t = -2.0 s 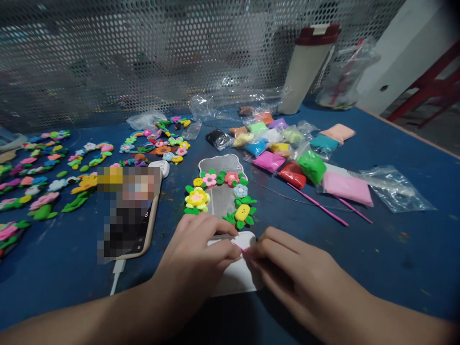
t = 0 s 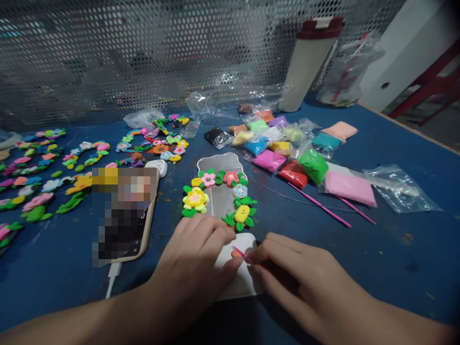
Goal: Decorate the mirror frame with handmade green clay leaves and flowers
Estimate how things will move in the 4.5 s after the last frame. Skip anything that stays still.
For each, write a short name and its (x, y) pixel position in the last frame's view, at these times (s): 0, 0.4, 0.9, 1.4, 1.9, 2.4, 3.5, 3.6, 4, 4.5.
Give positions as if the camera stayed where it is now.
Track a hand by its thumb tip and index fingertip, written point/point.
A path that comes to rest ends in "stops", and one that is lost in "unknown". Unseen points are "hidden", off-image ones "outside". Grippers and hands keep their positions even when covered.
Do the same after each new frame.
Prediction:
pink plastic clay knife: (244, 256) (251, 260) (251, 258) (253, 257) (251, 260) (251, 263) (262, 268) (266, 275) (275, 284) (278, 287)
small salmon-orange clay piece: (236, 254) (237, 256) (236, 254) (237, 254) (237, 255) (236, 255) (244, 263) (244, 268) (246, 273) (253, 273)
left hand: (235, 249)/(234, 242) (234, 252)/(235, 246) (240, 251)/(230, 256) (242, 250)/(235, 254) (245, 258)/(219, 256) (241, 251)/(219, 260) (233, 263)/(241, 267) (232, 271)/(240, 272) (224, 273)/(248, 264) (236, 273)/(251, 271)
right hand: (259, 268)/(252, 281) (260, 264)/(251, 274) (261, 261)/(254, 272) (264, 261)/(253, 269) (257, 272)/(240, 276) (256, 274)/(241, 279) (257, 264)/(253, 286) (252, 272)/(249, 287) (242, 279)/(245, 286) (248, 276)/(246, 288)

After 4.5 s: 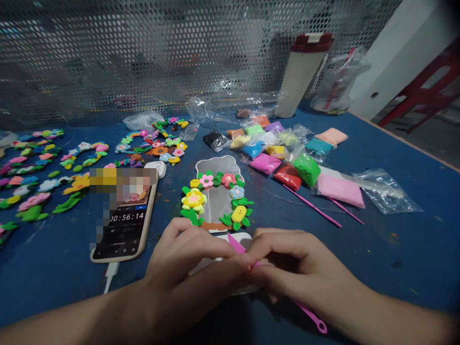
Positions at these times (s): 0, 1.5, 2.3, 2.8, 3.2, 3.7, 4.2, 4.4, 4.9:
pink plastic clay knife: (273, 280) (275, 278) (273, 288) (276, 293) (269, 288) (274, 284) (283, 287) (286, 288) (283, 285)
small salmon-orange clay piece: (249, 267) (251, 275) (246, 275) (248, 280) (243, 270) (244, 264) (250, 259) (256, 256) hidden
left hand: (234, 266)/(248, 264) (251, 273)/(253, 281) (239, 276)/(249, 279) (246, 282)/(249, 290) (234, 264)/(245, 273) (242, 258)/(246, 260) (242, 265)/(250, 264) (245, 269)/(248, 260) (248, 260)/(247, 260)
right hand: (245, 270)/(243, 282) (245, 277)/(242, 277) (247, 281)/(236, 274) (241, 284)/(240, 290) (243, 280)/(235, 271) (240, 274)/(235, 271) (243, 271)/(240, 273) (244, 270)/(240, 270) (240, 269)/(236, 272)

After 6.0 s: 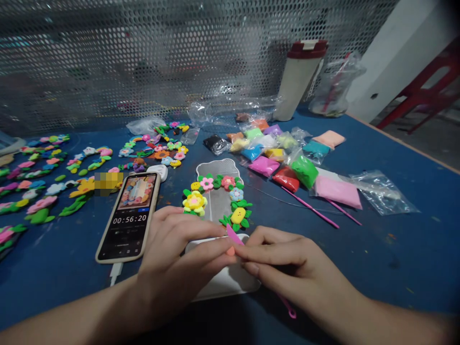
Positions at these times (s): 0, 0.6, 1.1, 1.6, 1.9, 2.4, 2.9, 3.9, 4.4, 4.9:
pink plastic clay knife: (262, 272) (263, 276) (263, 275) (264, 274) (277, 245) (287, 242) (260, 227) (259, 231) (273, 246) (262, 258)
small salmon-orange clay piece: (231, 251) (229, 248) (230, 250) (230, 248) (232, 273) (224, 270) stops
left hand: (232, 246)/(233, 248) (228, 242)/(232, 241) (232, 244)/(234, 244) (226, 240)/(233, 240) (227, 262)/(237, 258) (223, 268)/(227, 260) (225, 287)/(213, 284) (223, 271)/(219, 274) (220, 271)/(215, 268) (223, 270)/(218, 274)
right hand: (244, 264)/(222, 264) (243, 264)/(221, 268) (242, 264)/(220, 268) (243, 260)/(221, 261) (260, 238)/(244, 231) (268, 233)/(251, 218) (234, 236)/(232, 253) (237, 236)/(230, 252) (248, 249)/(245, 271) (240, 265)/(247, 295)

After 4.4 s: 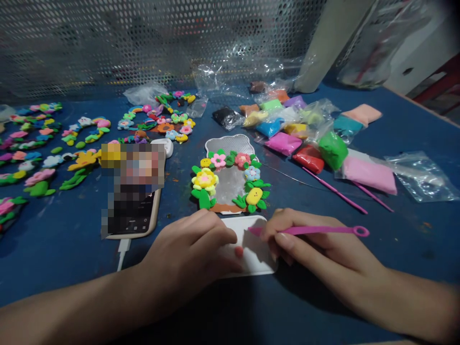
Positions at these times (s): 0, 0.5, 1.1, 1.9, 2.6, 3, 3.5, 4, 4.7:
pink plastic clay knife: (308, 230) (291, 243) (281, 215) (264, 211) (262, 221) (261, 211) (261, 210) (261, 213) (262, 208)
left hand: (236, 253)/(231, 249) (240, 251)/(233, 255) (237, 248)/(234, 246) (245, 254)/(221, 253) (242, 253)/(228, 253) (241, 254)/(232, 252) stops
right hand: (273, 232)/(270, 255) (264, 250)/(272, 281) (259, 222)/(265, 261) (242, 218)/(247, 258) (243, 228)/(258, 264) (241, 220)/(247, 256) (240, 217)/(246, 254) (242, 222)/(253, 260) (242, 214)/(249, 252)

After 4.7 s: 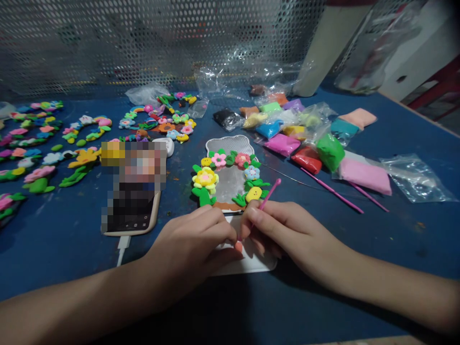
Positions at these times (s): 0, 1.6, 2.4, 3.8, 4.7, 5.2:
pink plastic clay knife: (262, 204) (326, 192) (339, 188) (324, 195) (328, 185) (315, 191)
small salmon-orange clay piece: (239, 246) (237, 246) (238, 206) (236, 205) stops
left hand: (239, 248)/(234, 249) (236, 232)/(228, 239) (232, 205)/(231, 209) (234, 203)/(225, 207) (250, 272)/(232, 281) (236, 243)/(225, 261)
right hand: (243, 210)/(249, 248) (298, 193)/(291, 230) (313, 187)/(301, 219) (298, 195)/(305, 233) (304, 184)/(291, 189) (321, 189)/(288, 181)

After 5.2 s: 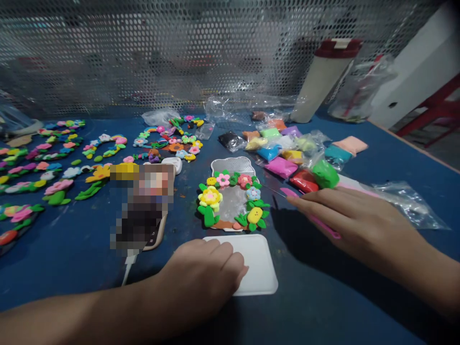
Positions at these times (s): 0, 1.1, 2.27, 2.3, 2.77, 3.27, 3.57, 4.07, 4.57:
pink plastic clay knife: (312, 217) (298, 228) stops
bag of red clay: (304, 180) (307, 183) (323, 161) (321, 162) (308, 178) (312, 177) stops
thin metal wire: (277, 193) (277, 193) (277, 193) (277, 193) (277, 193) (277, 193) (310, 200) (329, 218) hidden
left hand: (239, 264)/(228, 283) (245, 272)/(229, 279) (249, 267)/(230, 277) (249, 267)/(230, 277) (251, 266)/(233, 277) (233, 259)/(230, 280) (237, 260)/(230, 282) (248, 280)/(251, 280) (243, 293)/(253, 308)
right hand: (316, 216)/(287, 206) (305, 181)/(319, 192) (331, 159)/(324, 155) (327, 161)/(322, 157) (309, 177)/(300, 179) (323, 206)/(325, 211) (319, 212)/(325, 220) (361, 322)/(363, 324) (376, 306)/(372, 299)

